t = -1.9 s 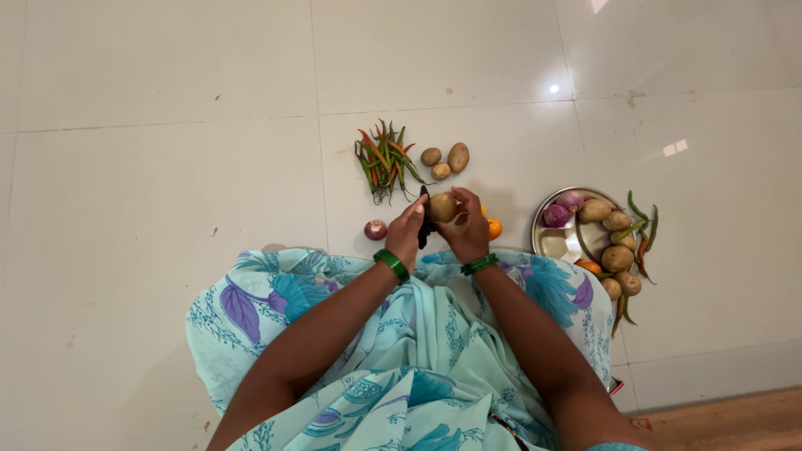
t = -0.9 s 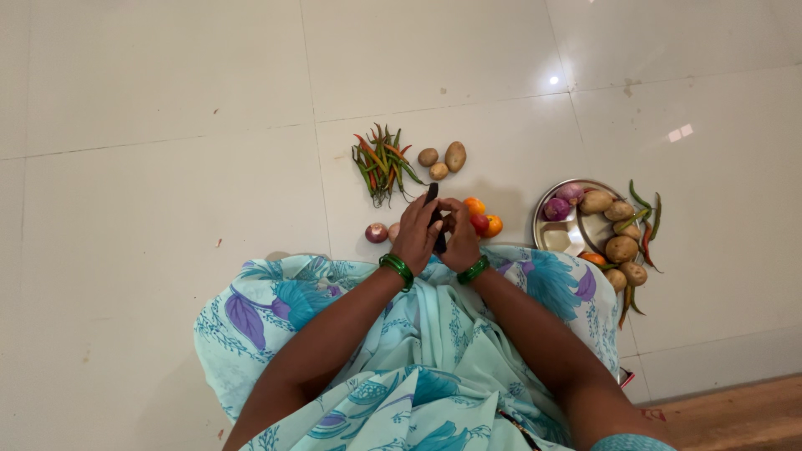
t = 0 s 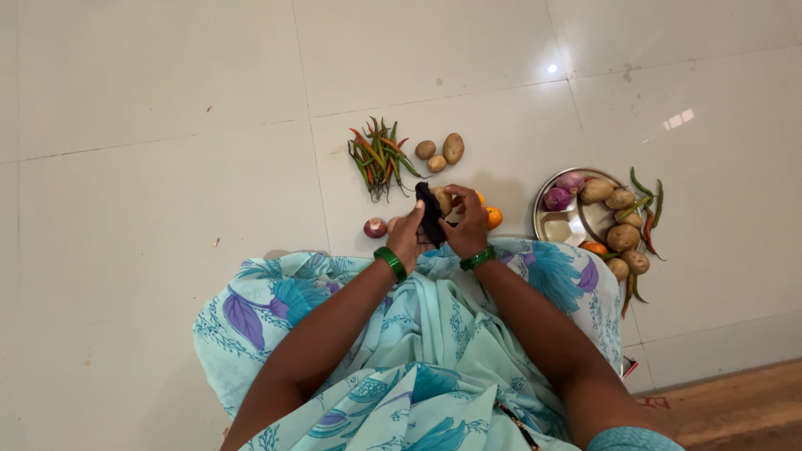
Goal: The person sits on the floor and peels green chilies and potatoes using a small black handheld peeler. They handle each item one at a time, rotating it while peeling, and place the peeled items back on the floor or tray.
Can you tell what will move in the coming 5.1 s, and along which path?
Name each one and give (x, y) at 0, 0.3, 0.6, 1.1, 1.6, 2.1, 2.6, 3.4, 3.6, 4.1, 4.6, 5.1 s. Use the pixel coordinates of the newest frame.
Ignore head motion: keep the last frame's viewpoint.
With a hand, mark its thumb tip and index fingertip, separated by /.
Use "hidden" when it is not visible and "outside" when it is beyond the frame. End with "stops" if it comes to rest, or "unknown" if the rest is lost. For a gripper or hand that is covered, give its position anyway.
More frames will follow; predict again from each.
black cloth: (429, 215) (418, 217) (411, 211) (421, 216) (413, 212) (424, 219) (424, 210) (418, 199) (434, 204) (437, 212) (415, 213) (418, 219)
round light brown potato: (440, 202) (429, 209) (419, 222) (442, 193) (425, 212) (435, 203) (444, 197) (428, 210) (449, 194) (439, 206) (428, 219) (436, 208)
left hand: (418, 203)/(433, 212) (410, 200)/(423, 203) (398, 194)/(419, 195) (410, 193)/(428, 196) (401, 192)/(419, 195) (418, 200)/(430, 191) (430, 206)/(430, 188) (422, 201)/(422, 183) (441, 214)/(436, 185) (442, 218)/(441, 187) (411, 194)/(426, 192) (414, 198)/(429, 203)
right hand: (437, 222)/(447, 191) (426, 227)/(436, 195) (414, 239)/(424, 207) (431, 209)/(456, 180) (419, 231)/(429, 194) (450, 197)/(448, 189) (433, 209)/(444, 188) (422, 227)/(432, 193) (441, 207)/(451, 178) (433, 223)/(438, 194) (418, 241)/(429, 199) (424, 228)/(439, 188)

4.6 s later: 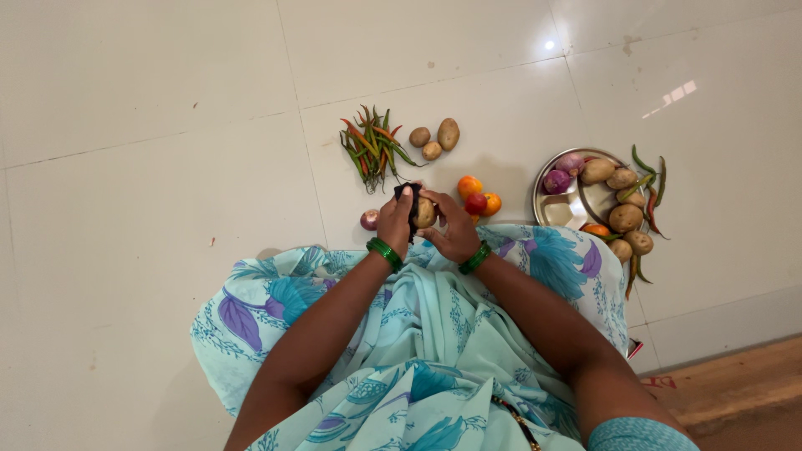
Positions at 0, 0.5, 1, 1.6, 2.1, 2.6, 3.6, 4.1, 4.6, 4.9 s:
black cloth: (411, 207) (414, 212) (418, 215) (419, 216) (369, 207) (221, 336) (413, 225) (408, 221) (401, 225) (404, 214)
round light brown potato: (424, 213) (431, 201) (436, 195) (438, 191) (438, 197) (446, 202) (424, 211) (417, 204) (407, 205) (417, 155)
left hand: (406, 187)/(421, 184) (410, 191)/(425, 196) (414, 195)/(427, 205) (411, 197)/(423, 200) (348, 191)/(369, 186) (171, 345)/(202, 314) (397, 204)/(408, 201) (390, 204)/(401, 200) (383, 205)/(394, 201) (380, 205)/(393, 196)
right hand: (414, 235)/(424, 192) (419, 223)/(433, 181) (427, 214)/(439, 175) (430, 210)/(447, 174) (427, 213)/(444, 179) (433, 216)/(448, 183) (413, 226)/(428, 194) (409, 222)/(422, 186) (401, 221)/(415, 187) (408, 171)/(430, 142)

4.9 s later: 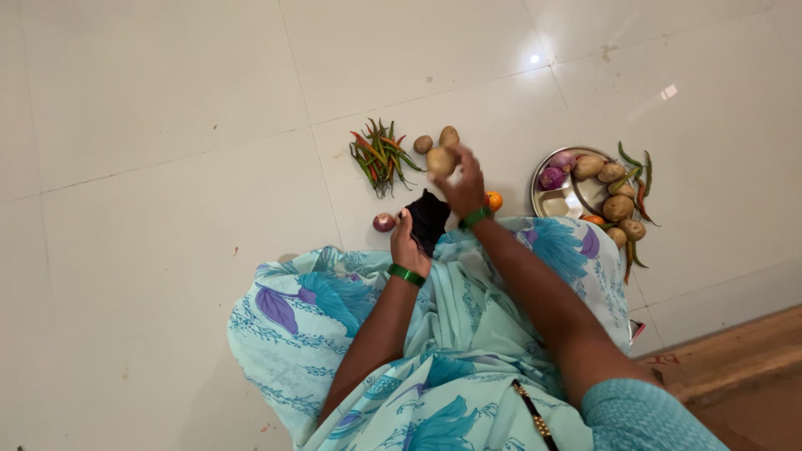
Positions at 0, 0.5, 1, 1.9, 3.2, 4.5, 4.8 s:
black cloth: (427, 219) (435, 217) (438, 219) (426, 231) (424, 238) stops
round light brown potato: (441, 162) (428, 117) (429, 117) (438, 126) stops
large brown potato: (618, 208) (618, 208) (618, 208) (618, 208) hidden (431, 226) (432, 220)
left hand: (403, 211)/(415, 202) (413, 208)/(426, 203) (414, 209)/(429, 203) (405, 219)/(413, 214) (404, 225)/(413, 221) (401, 216)/(413, 211) (406, 216)/(411, 212)
right hand: (429, 177)/(449, 148) (421, 131)/(432, 106) (427, 122)/(434, 102) (569, 164)/(583, 154) (588, 188)/(622, 172) (434, 242)/(429, 210) (432, 237)/(433, 204)

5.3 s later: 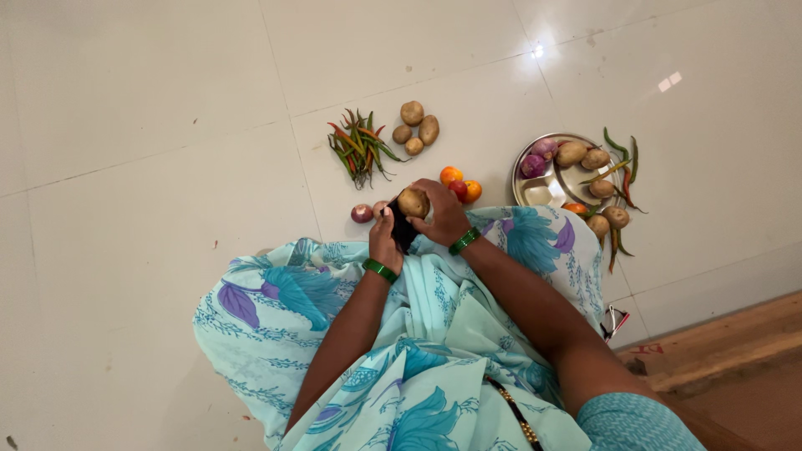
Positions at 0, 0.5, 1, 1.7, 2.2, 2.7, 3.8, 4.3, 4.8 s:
black cloth: (401, 224) (399, 230) (391, 229) (405, 229) (406, 231) (407, 228) (403, 231) (412, 220) (420, 215)
large brown potato: (414, 203) (410, 209) (403, 221) (409, 223) (408, 225) (408, 221) (416, 221) (428, 217) (433, 212)
left hand: (385, 208)/(391, 204) (387, 207)/(394, 201) (406, 215)/(395, 207) (412, 218)/(399, 209) (411, 219)/(398, 210) (411, 217)/(399, 208) (405, 212)/(405, 208) (419, 204)/(418, 200) (426, 199)/(426, 197)
right hand: (410, 220)/(415, 186) (409, 228)/(410, 194) (406, 240)/(400, 205) (648, 358)/(623, 348) outside unknown

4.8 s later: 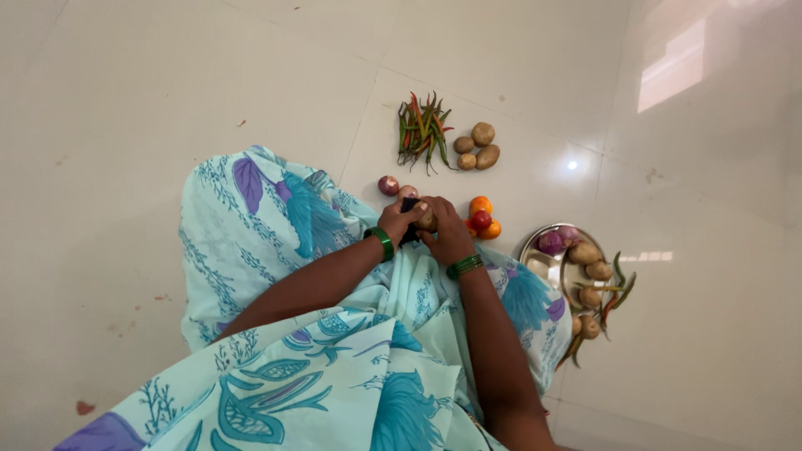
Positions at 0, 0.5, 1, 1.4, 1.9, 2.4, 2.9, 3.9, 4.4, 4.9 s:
black cloth: (410, 217) (411, 213) (416, 222) (412, 201) (434, 200) (430, 197) (423, 195) (422, 198) (419, 197) (433, 209)
large brown potato: (425, 217) (434, 211) (441, 205) (419, 210) (444, 212) (440, 206) (426, 210) (423, 215) (423, 213) (452, 205)
left hand: (424, 206)/(424, 205) (412, 198)/(422, 191) (416, 204)/(428, 196) (413, 203)/(419, 188) (432, 227)/(440, 199) (427, 218)/(433, 192) (421, 211)/(425, 186) (419, 212)/(422, 187) (417, 210)/(420, 186) (428, 225)/(436, 199)
right hand: (420, 235)/(423, 199) (423, 224)/(444, 194) (435, 208)/(452, 190) (408, 227)/(431, 196) (427, 215)/(449, 194) (424, 217)/(448, 195) (413, 223)/(438, 198) (410, 229)/(433, 202) (412, 227)/(435, 201) (436, 214)/(462, 196)

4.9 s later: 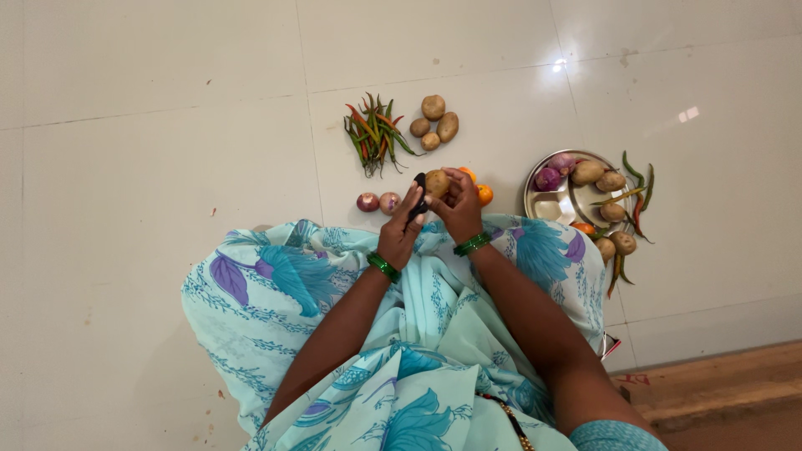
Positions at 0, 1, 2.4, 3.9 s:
black cloth: (419, 198) (396, 193) (406, 194) (408, 213)
large brown potato: (436, 184) (407, 212) (419, 201) (427, 189)
left hand: (421, 215)/(417, 187) (399, 201)/(394, 178) (409, 206)/(405, 182) (403, 203)/(408, 184)
right hand: (425, 200)/(441, 170) (405, 230)/(412, 195) (412, 218)/(421, 185) (416, 208)/(433, 178)

